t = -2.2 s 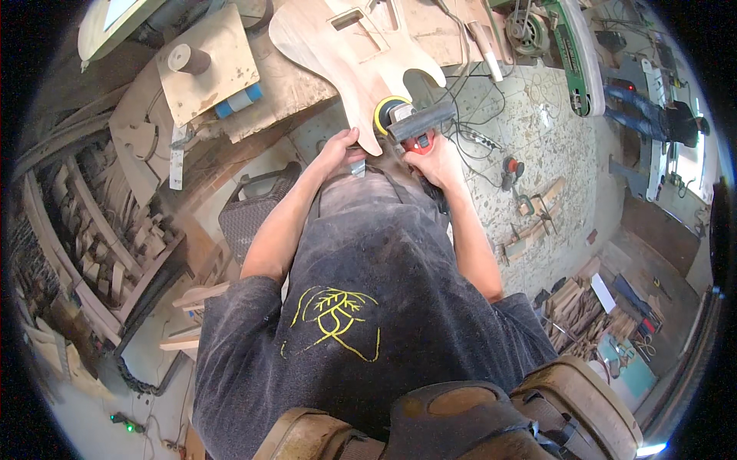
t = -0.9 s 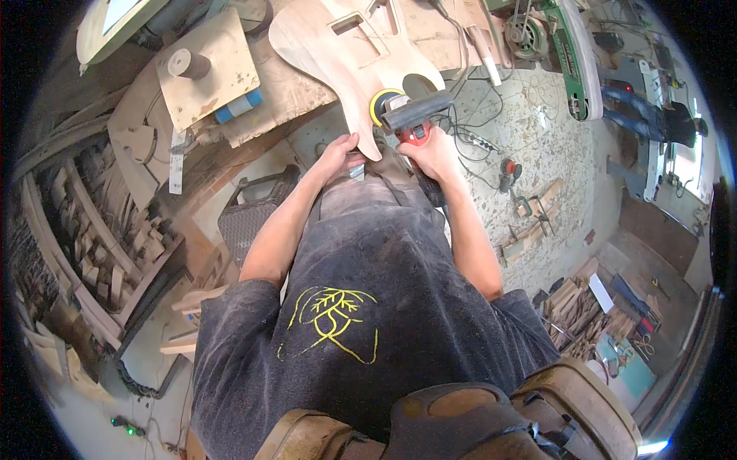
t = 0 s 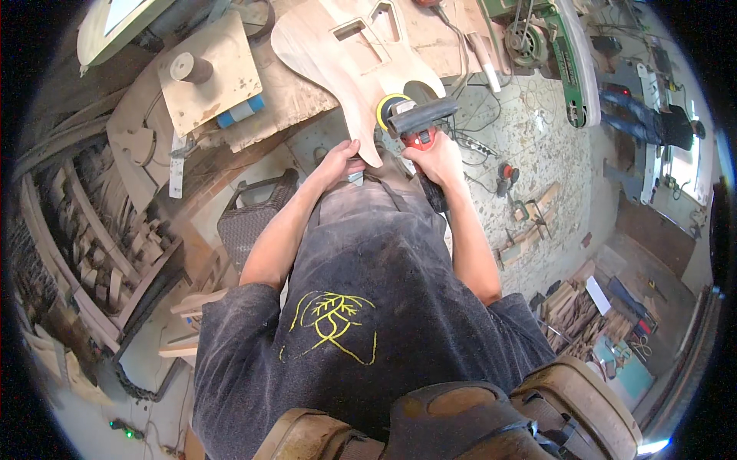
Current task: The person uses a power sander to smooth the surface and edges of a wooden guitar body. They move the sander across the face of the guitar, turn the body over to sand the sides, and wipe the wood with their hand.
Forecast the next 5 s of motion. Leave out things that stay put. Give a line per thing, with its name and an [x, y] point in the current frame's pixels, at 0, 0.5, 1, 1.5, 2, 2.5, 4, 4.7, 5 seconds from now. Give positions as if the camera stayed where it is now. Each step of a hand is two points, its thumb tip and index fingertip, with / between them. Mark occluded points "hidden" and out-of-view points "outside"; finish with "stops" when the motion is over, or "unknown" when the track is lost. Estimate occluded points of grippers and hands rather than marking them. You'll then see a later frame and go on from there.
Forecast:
red power sander with yellow pad: [413, 123] [416, 123] [419, 123] [418, 122] [424, 136] [426, 136] [420, 111] [416, 108] [414, 106]
left hand: [358, 139]/[364, 142] [357, 140]/[364, 143] [357, 139]/[364, 143] [356, 139]/[362, 144] [354, 141]/[361, 147] [350, 141]/[356, 144] [345, 136]/[349, 140] stops
right hand: [405, 152]/[427, 140] [407, 152]/[428, 142] [408, 151]/[429, 145] [411, 149]/[433, 139] [423, 163]/[441, 145] [441, 160]/[445, 135] [449, 124]/[432, 97] [448, 122]/[426, 95] [444, 118]/[427, 95]

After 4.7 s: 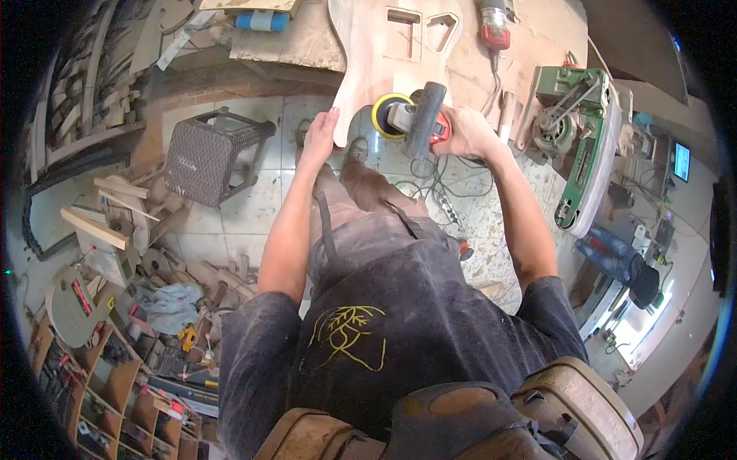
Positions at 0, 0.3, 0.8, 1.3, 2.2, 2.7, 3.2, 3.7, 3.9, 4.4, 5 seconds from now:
red power sander with yellow pad: [416, 120] [416, 117] [412, 118] [405, 112] [413, 116] [413, 119] [406, 122] [404, 124] [400, 123] [398, 125] [406, 124]
right hand: [437, 149]/[433, 115] [435, 143]/[434, 115] [430, 145]/[430, 113] [426, 139]/[427, 109] [432, 143]/[435, 117] [431, 146]/[434, 119] [423, 149]/[429, 123] [424, 152]/[424, 124] [420, 152]/[421, 123] [417, 155]/[419, 126] [424, 151]/[429, 126]

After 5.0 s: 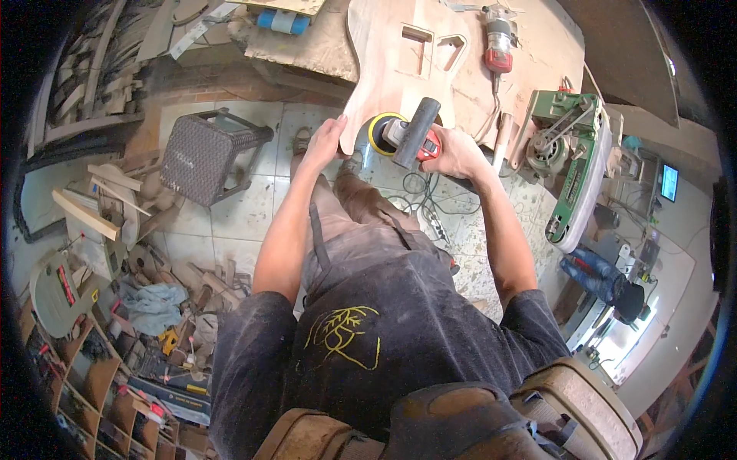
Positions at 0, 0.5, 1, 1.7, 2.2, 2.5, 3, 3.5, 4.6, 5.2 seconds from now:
red power sander with yellow pad: [408, 137] [411, 134] [415, 132] [416, 124] [418, 127] [419, 124] [424, 128] [425, 133] [424, 141] [430, 140]
left hand: [342, 115]/[345, 128] [342, 115]/[346, 128] [341, 116]/[344, 128] [341, 116]/[344, 129] [341, 120]/[345, 133] [338, 122]/[343, 136] [336, 126]/[342, 139] [333, 130]/[338, 142] stops
right hand: [424, 164]/[429, 140] [426, 163]/[433, 140] [432, 160]/[438, 137] [430, 152]/[434, 128] [434, 156]/[436, 128] [433, 155]/[436, 125] [436, 158]/[442, 133] [437, 161]/[444, 138] [436, 168]/[444, 146] [438, 166]/[448, 148]

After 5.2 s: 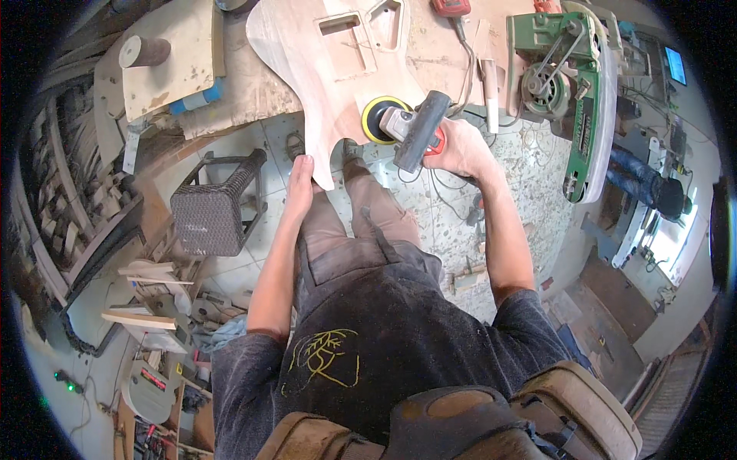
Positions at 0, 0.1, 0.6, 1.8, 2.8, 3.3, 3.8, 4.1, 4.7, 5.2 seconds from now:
wooden guitar body: [336, 60] [337, 59] [337, 61] [342, 59] [348, 30] [336, 12] [339, 29] [338, 50] [342, 62] [339, 60]
red power sander with yellow pad: [409, 130] [409, 132] [392, 138] [384, 141] [469, 190] [465, 183] [457, 181] [431, 176] [394, 148] [403, 140]
left hand: [306, 155]/[317, 159] [306, 155]/[318, 159] [308, 155]/[319, 159] [310, 152]/[322, 157] [251, 79]/[284, 84] [210, 45]/[252, 52] [239, 92]/[272, 92] [296, 144]/[311, 146] [315, 151]/[324, 155] [318, 151]/[326, 155]
right hand: [426, 159]/[432, 130] [426, 161]/[430, 132] [415, 163]/[418, 131] [410, 163]/[412, 135] [457, 218]/[464, 195] [452, 205]/[460, 192] [448, 210]/[460, 192] [432, 207]/[447, 180] [402, 180]/[418, 150] [406, 175]/[422, 144]

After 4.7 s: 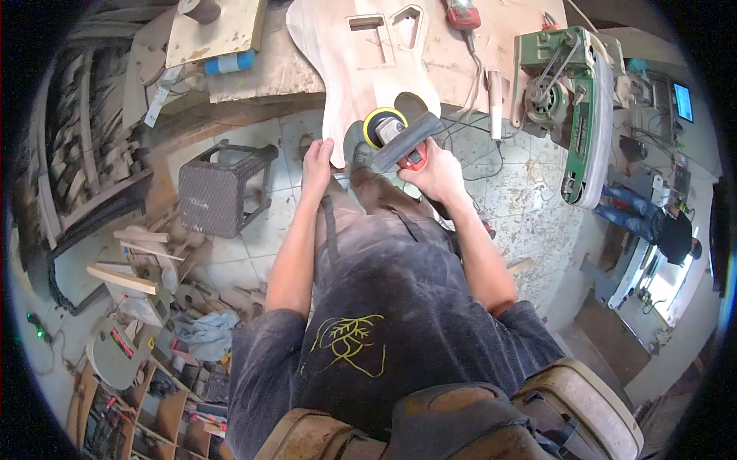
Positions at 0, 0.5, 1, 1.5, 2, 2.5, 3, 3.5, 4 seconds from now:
red power sander with yellow pad: [401, 140] [410, 134] [410, 140] [411, 136] [405, 136] [400, 124] stops
right hand: [405, 170]/[424, 146] [409, 166]/[427, 141] [420, 168]/[432, 138] [430, 163]/[435, 132] [428, 158]/[430, 127] [427, 148]/[427, 121] [423, 142]/[422, 108] [422, 146]/[421, 117] [422, 147]/[426, 120]

